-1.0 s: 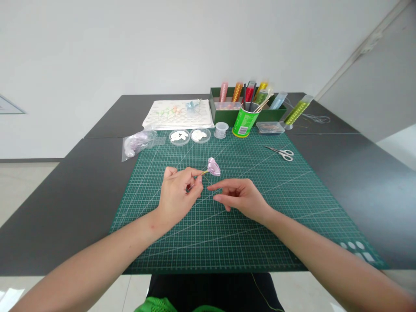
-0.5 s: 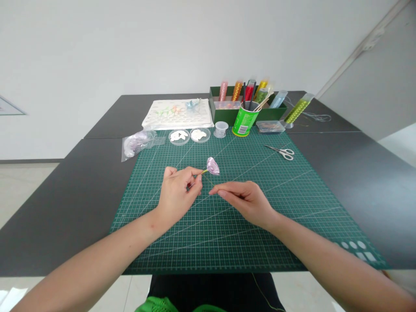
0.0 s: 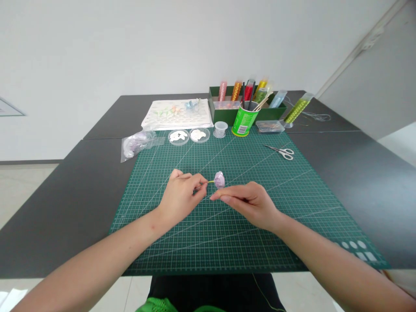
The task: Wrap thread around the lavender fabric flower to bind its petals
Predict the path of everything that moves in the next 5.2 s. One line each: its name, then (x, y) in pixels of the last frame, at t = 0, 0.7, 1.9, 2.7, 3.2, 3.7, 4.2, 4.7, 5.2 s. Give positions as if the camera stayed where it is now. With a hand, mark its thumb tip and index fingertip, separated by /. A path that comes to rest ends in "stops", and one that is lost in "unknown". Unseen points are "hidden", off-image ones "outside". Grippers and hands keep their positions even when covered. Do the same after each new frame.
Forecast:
lavender fabric flower with green stem: (218, 179) (232, 204) (213, 168) (230, 200) (236, 204) (225, 186) (218, 179) (215, 175) (224, 181)
thin green thread: (210, 195) (220, 185) (209, 189) (217, 189) (217, 190) (229, 218) (234, 185) (231, 222) (236, 231)
left hand: (205, 184)/(205, 189) (217, 200)/(215, 205) (200, 176)/(200, 180) (215, 196)/(213, 202) (215, 200)/(216, 205) (208, 193)/(208, 200) (207, 186)/(205, 194) (204, 185)/(201, 192) (212, 190)/(207, 199)
right hand: (220, 197)/(207, 200) (225, 175)/(215, 175) (214, 199)/(207, 203) (222, 185)/(213, 184) (222, 181)/(214, 186) (214, 201)/(214, 208) (238, 159)/(245, 163) (215, 197)/(202, 177) (214, 188)/(213, 192)

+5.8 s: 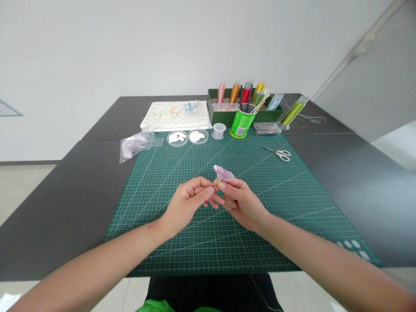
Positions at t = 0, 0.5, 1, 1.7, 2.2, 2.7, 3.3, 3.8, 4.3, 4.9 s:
lavender fabric flower with green stem: (222, 174) (213, 167) (224, 192) (231, 195) (214, 173) (226, 195) (236, 206) (218, 176) (220, 178) (209, 166)
thin green thread: (235, 232) (212, 186) (220, 192) (215, 191) (215, 203) (217, 198) (219, 193) (212, 192) (212, 195) (227, 174)
left hand: (217, 188)/(217, 194) (209, 179)/(205, 188) (212, 198)/(212, 205) (218, 203)/(213, 210) (205, 182)/(203, 189) (210, 199)/(211, 206) (217, 210)/(216, 216) (205, 187)/(205, 192) (206, 187)/(208, 188) (198, 178)/(200, 182)
right hand: (217, 183)/(215, 189) (213, 188)/(213, 191) (224, 192)/(220, 192) (217, 190)/(211, 191) (225, 211)/(218, 214) unknown

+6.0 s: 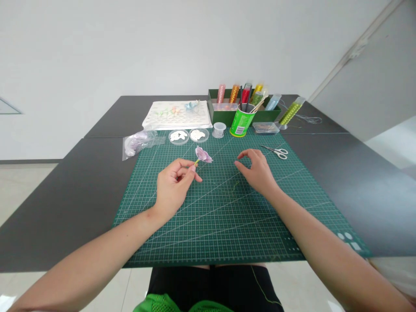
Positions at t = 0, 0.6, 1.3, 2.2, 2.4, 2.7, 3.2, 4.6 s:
lavender fabric flower with green stem: (202, 155) (212, 166) (211, 163) (226, 188) (233, 199) (238, 202) (224, 179) (235, 202)
thin green thread: (235, 185) (228, 208) (210, 184) (220, 184) (222, 186) (222, 188) (250, 214) (224, 188)
left hand: (195, 167)/(197, 168) (203, 175)/(204, 178) (203, 173)/(204, 176) (211, 190)/(211, 194) (218, 197)/(215, 201) (221, 202)/(219, 204) (208, 185)/(207, 188) (216, 199)/(215, 204)
right hand: (236, 163)/(238, 160) (215, 189)/(202, 179) (217, 184)/(208, 190) (227, 186)/(218, 187) (227, 180)/(221, 181) (222, 177)/(220, 178) (217, 184)/(220, 192) (228, 181)/(224, 183)

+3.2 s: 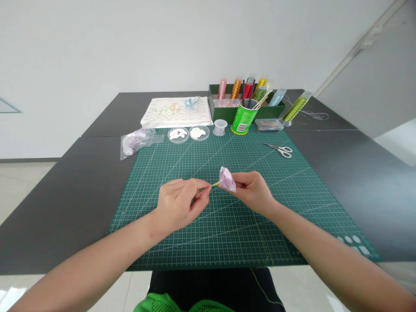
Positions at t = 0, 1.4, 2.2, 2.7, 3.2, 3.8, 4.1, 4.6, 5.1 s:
lavender fabric flower with green stem: (226, 180) (237, 205) (234, 193) (237, 198) (243, 212) (221, 173) (220, 170) (234, 202) (241, 211)
thin green thread: (253, 218) (225, 190) (221, 189) (221, 188) (224, 191) (213, 192) (212, 198) (219, 193) (220, 194)
left hand: (208, 187)/(207, 190) (217, 202)/(216, 207) (214, 197)/(214, 200) (217, 201)/(212, 207) (221, 211)/(216, 215) (202, 180)/(201, 185) (202, 177)/(200, 182) (217, 196)/(211, 202) (219, 208)/(215, 215)
right hand: (218, 185)/(221, 193) (229, 182)/(225, 184) (224, 185)/(222, 192) (223, 181)/(221, 187) (225, 179)/(221, 182) (218, 199)/(229, 211) (219, 210)/(220, 218) (229, 195)/(218, 192) (222, 186)/(214, 186)

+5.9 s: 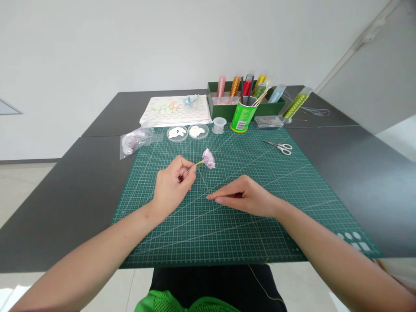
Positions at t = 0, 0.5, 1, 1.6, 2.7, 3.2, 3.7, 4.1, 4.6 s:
lavender fabric flower with green stem: (208, 159) (213, 168) (231, 205) (234, 202) (210, 163) (212, 165) (215, 168) (223, 177) (229, 174)
thin green thread: (203, 181) (208, 194) (219, 186) (216, 184) (209, 181) (249, 205) (232, 211) (248, 233) (246, 235)
left hand: (193, 167)/(192, 173) (199, 174)/(198, 178) (212, 203)/(213, 205) (215, 202)/(213, 205) (195, 172)/(199, 174) (197, 173)/(201, 176) (200, 176)/(205, 178) (208, 184)/(212, 186) (214, 188)/(216, 189)
right hand: (215, 203)/(205, 200) (223, 212)/(209, 208) (226, 181)/(215, 178) (218, 176)/(212, 176) (222, 178)/(213, 186) (223, 166)/(233, 171) (219, 178)/(215, 157) (211, 191)/(203, 174) (217, 182)/(218, 183)

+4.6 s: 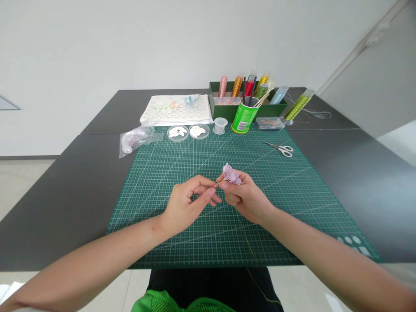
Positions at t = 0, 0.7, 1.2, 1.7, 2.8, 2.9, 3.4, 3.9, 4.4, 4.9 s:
lavender fabric flower with green stem: (230, 175) (230, 180) (224, 173) (218, 166) (236, 203) (237, 202) (226, 178) (211, 161) (212, 164) (223, 187)
thin green thread: (247, 238) (247, 241) (246, 241) (213, 186) (221, 186) (220, 185) (216, 182) (207, 189) (210, 195) (219, 195)
left hand: (215, 189)/(217, 191) (222, 191)/(220, 198) (218, 186)/(212, 193) (212, 179)/(207, 186) (219, 203)/(213, 210) (220, 203)/(213, 210) (211, 183)/(205, 192) (197, 170)/(194, 180) (199, 171)/(197, 178) (208, 187)/(206, 193)
right hand: (218, 183)/(219, 185) (219, 191)/(220, 191) (219, 184)/(216, 180) (215, 189)/(217, 193) (224, 176)/(218, 175) (221, 176)/(216, 176) (215, 184)/(217, 191) (214, 200)/(210, 202) (223, 212)/(217, 214) (232, 200)/(224, 200)

